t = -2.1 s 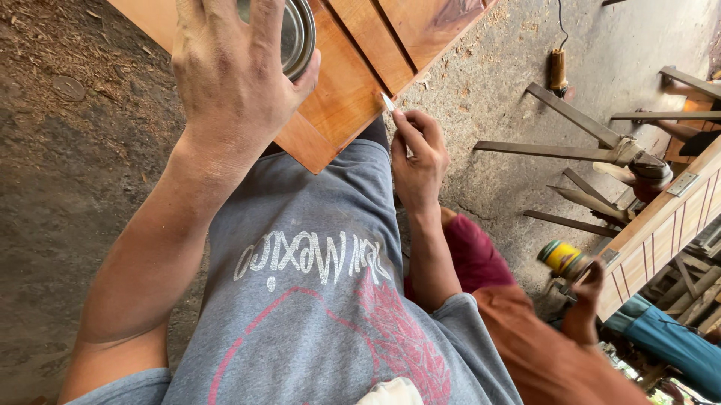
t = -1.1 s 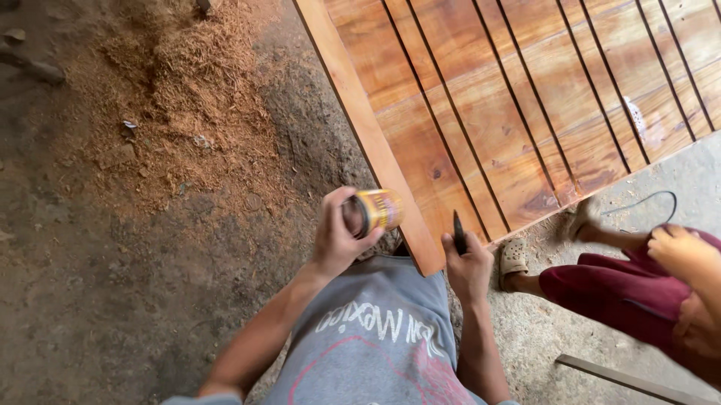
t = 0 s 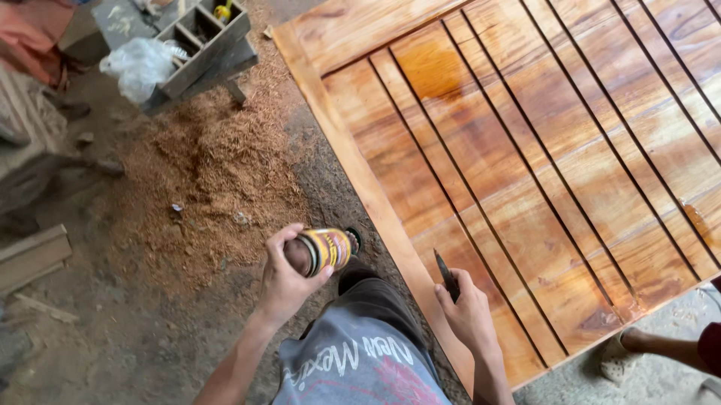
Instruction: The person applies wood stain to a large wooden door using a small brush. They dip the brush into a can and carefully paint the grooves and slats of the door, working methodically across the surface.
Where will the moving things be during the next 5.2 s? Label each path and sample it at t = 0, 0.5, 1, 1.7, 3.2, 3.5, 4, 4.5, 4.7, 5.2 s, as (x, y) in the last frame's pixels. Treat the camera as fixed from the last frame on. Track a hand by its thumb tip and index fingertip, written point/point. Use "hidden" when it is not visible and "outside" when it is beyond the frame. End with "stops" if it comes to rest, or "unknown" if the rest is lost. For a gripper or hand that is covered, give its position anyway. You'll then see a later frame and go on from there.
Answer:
yellow tin can: (322, 250) (317, 123) (327, 76) (330, 92) (426, 128) (421, 139) stops
round metal can lid: (300, 255) (300, 120) (318, 74) (327, 92) (423, 127) (417, 138) stops
small black-handled blade tool: (447, 276) (413, 190) (374, 185) (373, 215) (366, 230) (362, 227) (372, 212) (378, 214) (371, 209) (374, 209)
left hand: (331, 267)/(293, 231) (320, 146)/(310, 91) (318, 103)/(342, 58) (321, 116)/(348, 79) (418, 138)/(440, 126) (413, 155)/(433, 144) (420, 152)/(438, 142) (421, 152)/(438, 142) (422, 152)/(437, 143) (419, 150)/(432, 142)
right hand: (436, 286)/(447, 274) (404, 196)/(418, 190) (369, 190)/(380, 185) (362, 218)/(376, 214) (357, 233)/(366, 235) (360, 231)/(370, 233) (368, 222)/(382, 218) (365, 219)/(379, 214) (363, 219)/(378, 214) (359, 215)/(375, 210)

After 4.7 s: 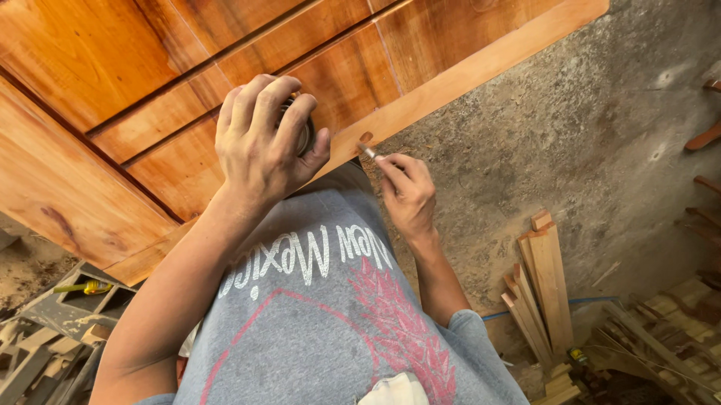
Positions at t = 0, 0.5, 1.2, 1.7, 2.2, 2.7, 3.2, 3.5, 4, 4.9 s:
small black-handled blade tool: (375, 158) (373, 151) (362, 163) (383, 149) (385, 124) (373, 127) (375, 132) (396, 87) (385, 102) (432, 153)
right hand: (388, 167)/(384, 151) (380, 170)/(377, 152) (371, 175)/(371, 160) (381, 164)/(381, 151) (391, 143)/(390, 125) (384, 143)/(382, 125) (390, 147)/(388, 130) (402, 113)/(403, 93) (392, 117)/(393, 101) (432, 165)/(437, 153)

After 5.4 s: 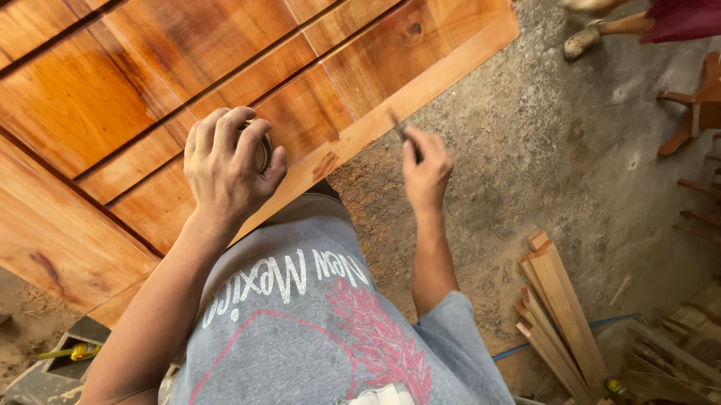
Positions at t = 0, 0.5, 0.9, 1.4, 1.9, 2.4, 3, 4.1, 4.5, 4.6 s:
yellow tin can: (255, 147) (255, 150) (256, 147) (257, 146) (257, 148) (256, 148) (120, 222) (36, 283) (32, 290) (33, 291)
round metal can lid: (254, 153) (253, 155) (255, 153) (255, 152) (256, 154) (254, 155) (105, 242) (41, 290) (38, 296) (38, 297)
small black-handled blade tool: (403, 134) (432, 49) (426, 42) (437, 43) (414, 56) (410, 43) (309, 141) (262, 206) (243, 215) (258, 212)
left hand: (277, 145)/(264, 126) (278, 146)/(264, 128) (279, 146)/(266, 127) (279, 146)/(265, 126) (279, 147)/(265, 127) (278, 146)/(264, 126) (158, 243)/(91, 208) (79, 296)/(30, 268) (78, 301)/(25, 272) (77, 302)/(21, 274)
right hand: (406, 139)/(407, 127) (432, 66)/(434, 50) (427, 66)/(428, 50) (433, 68)/(435, 51) (425, 71)/(424, 53) (426, 55)/(422, 39) (309, 148)/(309, 132) (266, 222)/(260, 205) (256, 226)/(249, 209) (260, 222)/(254, 207)

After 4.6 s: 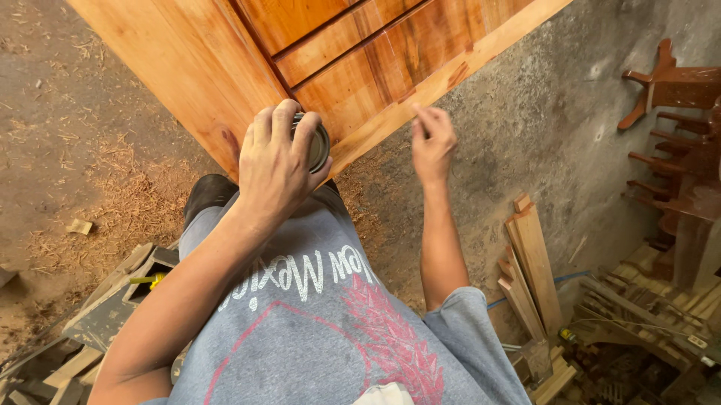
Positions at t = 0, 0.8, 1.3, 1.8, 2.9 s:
yellow tin can: (304, 139) (304, 141) (304, 140) (310, 137) (219, 107)
round metal can lid: (308, 145) (306, 146) (307, 144) (311, 145) (193, 81)
small black-handled blade tool: (416, 110) (420, 67) (423, 75) (419, 66) (334, 191)
left hand: (327, 158)/(314, 115) (326, 161)/(313, 118) (327, 160)/(314, 116) (330, 160)/(320, 114) (208, 110)/(208, 52)
right hand: (415, 120)/(414, 105) (420, 90)/(420, 72) (423, 93)/(422, 76) (421, 92)/(422, 73) (334, 199)/(345, 178)

